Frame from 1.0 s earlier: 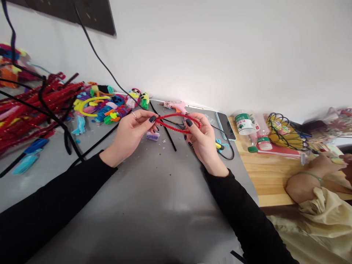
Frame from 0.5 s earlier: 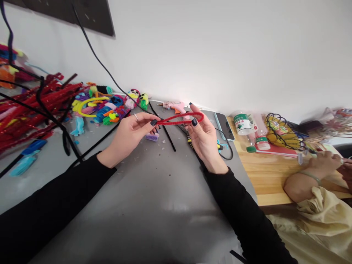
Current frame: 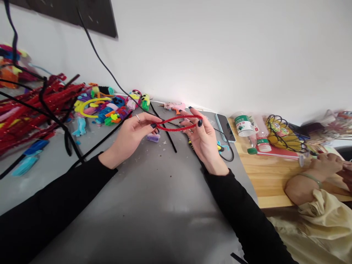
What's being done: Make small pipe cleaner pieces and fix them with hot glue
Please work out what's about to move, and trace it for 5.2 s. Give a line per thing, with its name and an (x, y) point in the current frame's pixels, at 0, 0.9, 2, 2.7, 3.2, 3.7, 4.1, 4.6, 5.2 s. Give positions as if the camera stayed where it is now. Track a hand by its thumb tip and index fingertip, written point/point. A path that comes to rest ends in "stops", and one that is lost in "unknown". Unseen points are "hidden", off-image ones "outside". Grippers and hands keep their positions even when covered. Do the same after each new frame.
red glitter pipe cleaner: (177, 123) (176, 126) (178, 122) (172, 140) (167, 145) (166, 147) (167, 145) stops
left hand: (156, 127)/(160, 122) (157, 130)/(161, 128) (160, 128)/(164, 123) (166, 127)/(170, 134) (171, 151)/(165, 154) (169, 152)/(162, 157) (169, 149)/(163, 154) (170, 152)/(162, 152) (168, 152)/(160, 154)
right hand: (197, 118)/(191, 110) (197, 119)/(195, 121) (206, 115)/(201, 120) (198, 119)/(195, 127) (182, 127)/(183, 133) (179, 128)/(182, 134) (173, 132)/(176, 131) (176, 131)/(176, 129) (177, 131)/(177, 123)

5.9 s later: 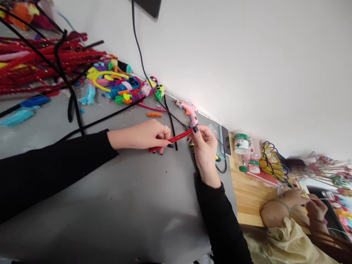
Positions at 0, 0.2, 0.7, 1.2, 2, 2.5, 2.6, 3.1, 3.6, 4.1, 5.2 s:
red glitter pipe cleaner: (173, 139) (174, 140) (175, 137) (175, 138) (178, 145) (179, 139) (179, 139) (182, 136) (178, 137) (174, 134) (170, 131)
left hand: (171, 145)/(163, 150) (171, 146)/(163, 150) (171, 143)/(167, 146) (170, 142)/(167, 147) (176, 154)/(165, 152) (176, 148)/(172, 151) (175, 146)/(173, 150) (175, 141)/(173, 147) (173, 143)/(167, 151) (169, 137)/(166, 145) (172, 126)/(171, 132)
right hand: (194, 127)/(192, 130) (194, 127)/(193, 131) (199, 126)/(195, 130) (193, 128)/(192, 131) (201, 132)/(197, 137) (181, 136)/(178, 134) (182, 136)/(180, 136) (180, 134)/(182, 136) (178, 134)/(180, 138) (182, 135)/(175, 132) (178, 136)/(171, 127)

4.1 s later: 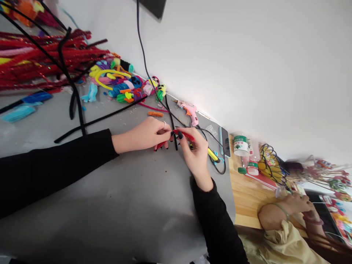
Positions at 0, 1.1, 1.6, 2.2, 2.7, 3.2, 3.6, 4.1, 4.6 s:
red glitter pipe cleaner: (175, 133) (171, 131) (172, 131) (170, 131) (171, 128) (172, 128) (176, 129) (174, 132) (173, 132)
left hand: (169, 137)/(166, 144) (172, 126)/(172, 132) (172, 126)/(174, 129) (167, 124)/(171, 127) (172, 122)/(172, 123) (169, 123)/(173, 119) (175, 121)/(175, 118) (174, 122)/(175, 120) (171, 124)/(176, 123)
right hand: (182, 135)/(175, 131) (178, 136)/(172, 127) (181, 136)/(176, 134) (179, 137)/(173, 134) (173, 137)/(168, 129) (177, 137)/(171, 126) (180, 136)/(174, 127) (173, 139)/(169, 129) (173, 139)/(169, 135)

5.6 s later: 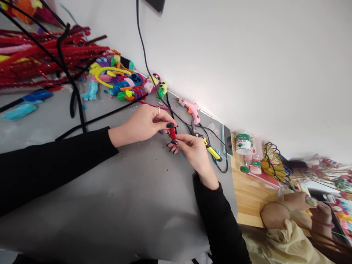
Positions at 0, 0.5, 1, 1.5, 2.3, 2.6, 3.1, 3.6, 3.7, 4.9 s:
red glitter pipe cleaner: (173, 133) (174, 132) (174, 133) (178, 129) (181, 131) (178, 126) (174, 119) (171, 122) (170, 121) (175, 118)
left hand: (175, 125)/(175, 127) (178, 126)/(176, 125) (175, 124)/(173, 128) (176, 119)/(174, 118) (172, 129)/(175, 130) (176, 124)/(173, 124) (175, 117)/(172, 111) (167, 116)/(170, 115) (167, 116)/(171, 115) (171, 111)/(168, 106)
right hand: (172, 139)/(169, 139) (173, 136)/(170, 133) (172, 137)/(171, 139) (180, 136)/(180, 128) (180, 133)/(182, 132) (184, 130)/(185, 130) (184, 130)/(184, 130) (181, 133)/(179, 134) stops

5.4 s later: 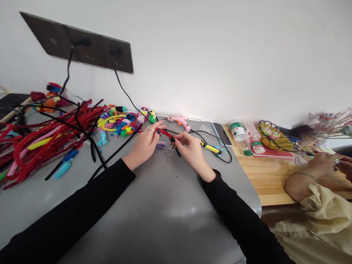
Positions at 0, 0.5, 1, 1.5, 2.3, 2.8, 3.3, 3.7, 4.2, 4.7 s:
red glitter pipe cleaner: (164, 132) (161, 131) (157, 134) (161, 133) (156, 133) (156, 145) (156, 150) stops
pink hot glue gun: (180, 120) (180, 120) (180, 120) (180, 120) (178, 119) (189, 112) (179, 130) (176, 133) stops
left hand: (158, 130)/(163, 121) (155, 132)/(160, 118) (158, 130)/(158, 128) (158, 129)/(162, 126) (155, 131)/(155, 130) (156, 141)/(155, 139) (155, 143)/(153, 141) stops
right hand: (175, 140)/(174, 140) (164, 142)/(163, 145) (163, 146)/(160, 149) (169, 141)/(168, 142) (177, 123)/(183, 122) (190, 122)/(196, 116) (183, 138)/(184, 131) (181, 140)/(182, 135) stops

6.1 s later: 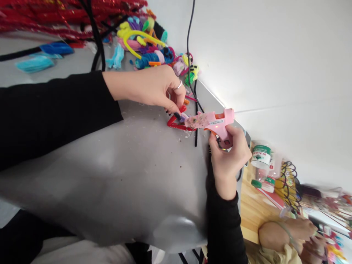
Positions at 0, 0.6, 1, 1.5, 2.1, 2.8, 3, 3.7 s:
pink hot glue gun: (215, 122) (219, 124) (223, 126) (226, 128) (227, 127) (229, 127) (229, 127) (232, 128)
left hand: (182, 114)/(175, 110) (181, 113)/(176, 110) (183, 112)/(176, 110) (183, 114)/(176, 113) (181, 114)/(176, 114) stops
right hand: (217, 135)/(220, 130) (220, 136)/(224, 133) (224, 139)/(228, 135) (227, 141)/(232, 138) (227, 140)/(232, 137) (230, 140)/(234, 138) (230, 141)/(234, 138) (233, 141)/(238, 138)

